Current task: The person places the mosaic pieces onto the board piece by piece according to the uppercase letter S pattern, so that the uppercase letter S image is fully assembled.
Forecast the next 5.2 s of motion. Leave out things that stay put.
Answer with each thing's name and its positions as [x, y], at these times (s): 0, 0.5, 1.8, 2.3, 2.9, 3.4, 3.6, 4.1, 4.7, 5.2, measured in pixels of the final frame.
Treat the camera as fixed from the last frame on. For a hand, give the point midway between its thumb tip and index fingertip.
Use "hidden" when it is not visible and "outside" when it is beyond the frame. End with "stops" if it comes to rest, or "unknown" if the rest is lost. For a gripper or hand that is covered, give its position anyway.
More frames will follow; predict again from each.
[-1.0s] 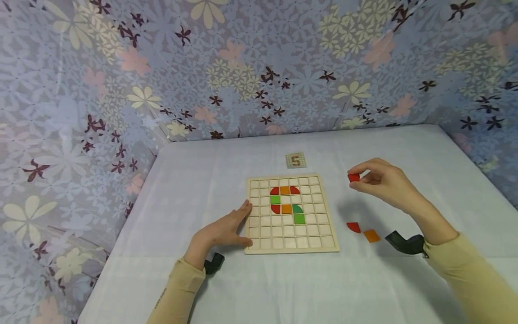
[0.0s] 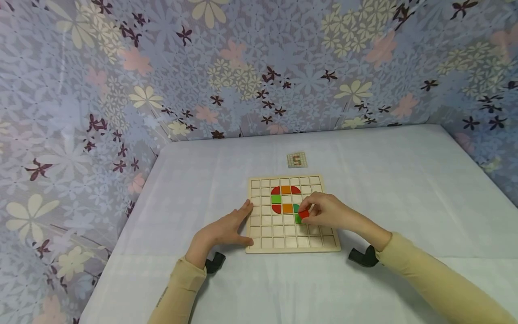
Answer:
red quarter-circle tile: [303, 214] [302, 225] stops
orange square tile: [374, 235] [374, 235] [374, 235] [374, 235] [374, 235] [374, 235] [374, 235] [373, 234] [374, 196] [336, 178]
right hand: [307, 217] [305, 230] [304, 216] [338, 171] [378, 190] [382, 219] [380, 232] [375, 236] [376, 199] [340, 180]

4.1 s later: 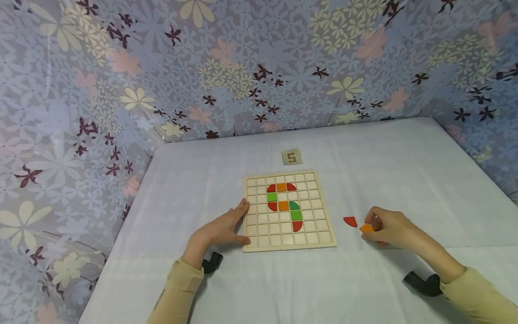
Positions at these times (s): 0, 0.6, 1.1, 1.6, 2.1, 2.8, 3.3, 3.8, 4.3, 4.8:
orange square tile: [367, 229] [367, 192] [329, 175] [298, 185] [284, 214] [284, 226] stops
right hand: [369, 231] [369, 194] [333, 176] [302, 188] [288, 216] [288, 227] [289, 228] [307, 170] [354, 154] [355, 189]

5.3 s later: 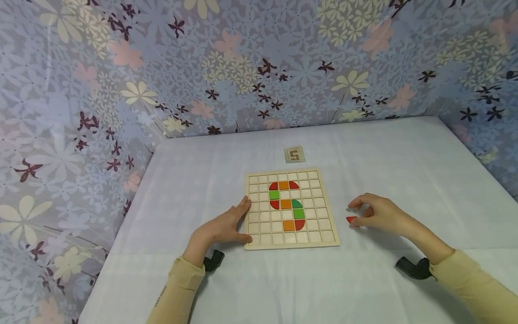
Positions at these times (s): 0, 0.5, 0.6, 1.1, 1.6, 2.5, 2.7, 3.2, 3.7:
red quarter-circle tile: [351, 220] [351, 218] [351, 218] [349, 179] [305, 177] [277, 217] [276, 224] stops
right hand: [354, 215] [354, 221] [354, 221] [352, 181] [311, 181] [281, 220] [280, 226] stops

